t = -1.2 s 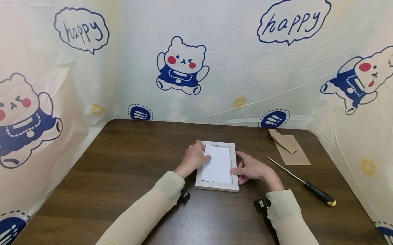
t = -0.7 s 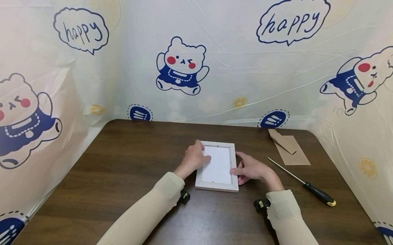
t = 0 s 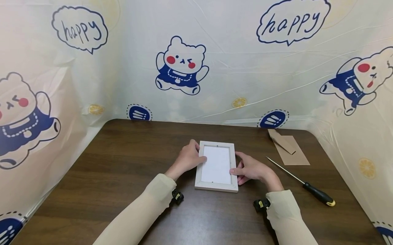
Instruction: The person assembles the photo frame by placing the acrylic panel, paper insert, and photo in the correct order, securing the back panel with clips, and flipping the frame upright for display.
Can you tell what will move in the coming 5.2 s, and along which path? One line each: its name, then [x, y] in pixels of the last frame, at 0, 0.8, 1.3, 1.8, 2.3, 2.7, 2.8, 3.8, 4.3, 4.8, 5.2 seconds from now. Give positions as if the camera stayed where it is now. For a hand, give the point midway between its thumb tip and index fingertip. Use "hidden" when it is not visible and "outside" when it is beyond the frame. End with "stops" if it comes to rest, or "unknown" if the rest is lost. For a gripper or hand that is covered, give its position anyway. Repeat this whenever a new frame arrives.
left hand: [196, 154] [195, 159] stops
right hand: [227, 162] [227, 162] [227, 163] [227, 163] [227, 162] [234, 156] [240, 153] [283, 148] [284, 153] [283, 155] [281, 153]

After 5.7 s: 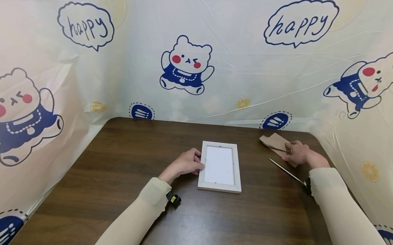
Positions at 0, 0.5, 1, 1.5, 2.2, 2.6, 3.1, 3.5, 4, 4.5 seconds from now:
brown back panel with stand: [283, 148] [276, 146] [271, 145] [271, 144] [270, 143] [268, 143] [268, 145] [265, 145] [264, 143] [258, 142]
right hand: [280, 151] [273, 148] [269, 145] [280, 145] [277, 142] [269, 143] [267, 149] [266, 151] [265, 148] [263, 141]

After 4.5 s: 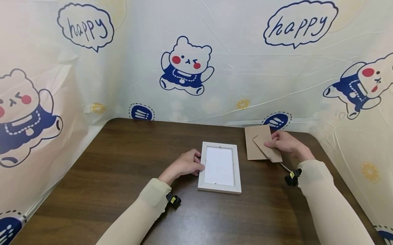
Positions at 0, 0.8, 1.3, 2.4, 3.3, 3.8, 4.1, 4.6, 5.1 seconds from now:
brown back panel with stand: [259, 142] [246, 143] [233, 149] [221, 162] [220, 164] stops
right hand: [263, 142] [250, 139] [237, 146] [225, 157] [225, 159] stops

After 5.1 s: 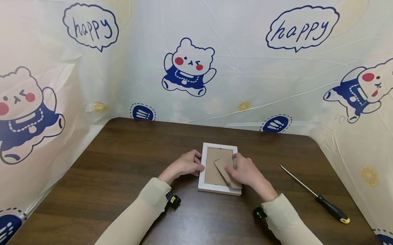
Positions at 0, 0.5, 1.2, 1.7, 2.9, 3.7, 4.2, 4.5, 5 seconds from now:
screwdriver with black and yellow handle: [316, 195] [316, 195] [316, 195] [316, 195] [316, 195] [303, 180] [283, 168] [273, 162] [259, 156]
right hand: [224, 162] [223, 163] [230, 159] [281, 166] [312, 199] [297, 183] [278, 171] [268, 165] [253, 158]

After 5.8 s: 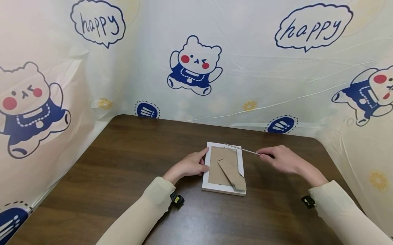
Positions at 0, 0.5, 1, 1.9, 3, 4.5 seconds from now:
screwdriver with black and yellow handle: [259, 154] [259, 156] [257, 158] [256, 160] [254, 162] [247, 168]
right hand: [253, 156] [252, 157] [249, 160] [247, 163] [247, 166] [248, 170]

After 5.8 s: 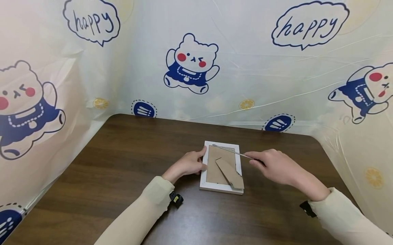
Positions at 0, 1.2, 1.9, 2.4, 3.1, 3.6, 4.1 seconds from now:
screwdriver with black and yellow handle: [252, 159] [241, 164] [241, 166] [240, 167] [241, 168] [242, 170] [242, 172]
right hand: [241, 159] [233, 167] [233, 169] [233, 170] [233, 171] [234, 173] [235, 174]

